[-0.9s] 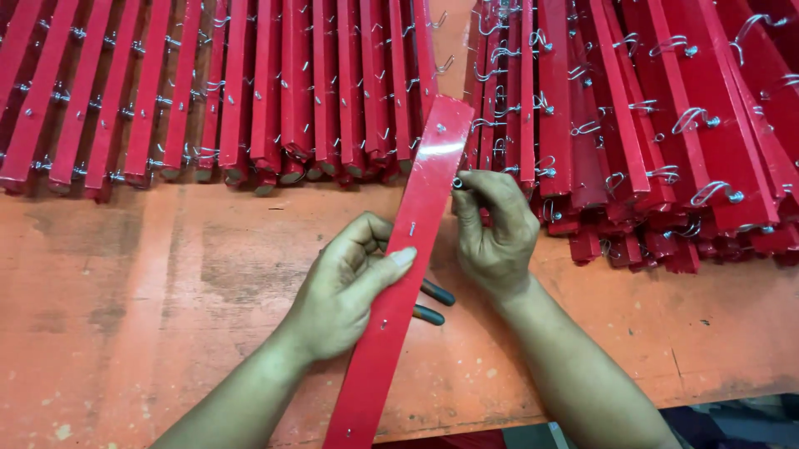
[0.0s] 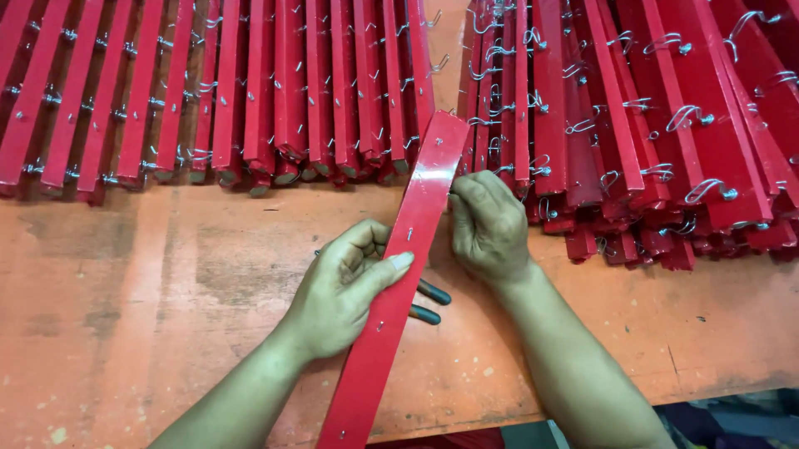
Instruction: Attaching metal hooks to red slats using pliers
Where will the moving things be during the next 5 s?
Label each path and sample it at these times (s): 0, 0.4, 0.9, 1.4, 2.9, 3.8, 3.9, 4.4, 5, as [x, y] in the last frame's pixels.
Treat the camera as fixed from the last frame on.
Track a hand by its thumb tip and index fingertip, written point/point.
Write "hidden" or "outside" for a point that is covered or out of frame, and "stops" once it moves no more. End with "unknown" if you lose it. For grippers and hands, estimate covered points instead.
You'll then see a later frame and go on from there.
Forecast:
red slat with metal hooks: [388, 303] [390, 304] [384, 308] [389, 307] [388, 305] [360, 260] [352, 253] [196, 208] [302, 190]
left hand: [425, 267]/[430, 259] [413, 263]/[415, 258] [411, 260]/[419, 253] [414, 268]/[415, 263] [416, 264]/[418, 258] [351, 212]/[357, 197] [340, 209]/[345, 190] [302, 220]/[316, 211] [295, 221]/[282, 184]
right hand: [452, 192]/[447, 192] [458, 187]/[448, 208] [461, 196]/[453, 194] [458, 201]/[456, 216] [461, 194]/[449, 204] [358, 313]/[369, 298] [355, 305]/[376, 299] [388, 221]/[396, 168] [301, 123]/[317, 124]

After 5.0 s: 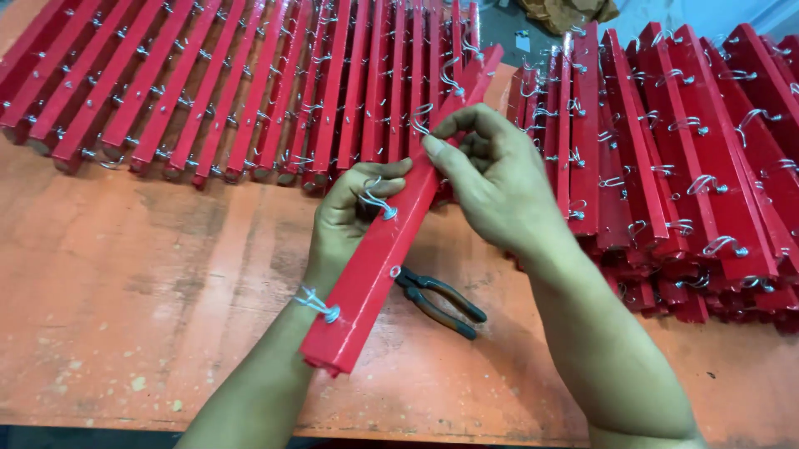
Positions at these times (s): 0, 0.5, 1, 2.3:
red slat with metal hooks: [418, 190] [375, 81] [323, 72] [381, 65]
left hand: [404, 214]/[399, 185] [400, 210]/[390, 180] [410, 220]/[412, 218] [441, 227]/[429, 229]
right hand: [429, 140]/[437, 143] [381, 64]/[381, 38] [319, 33]/[327, 11] [374, 129]/[378, 118]

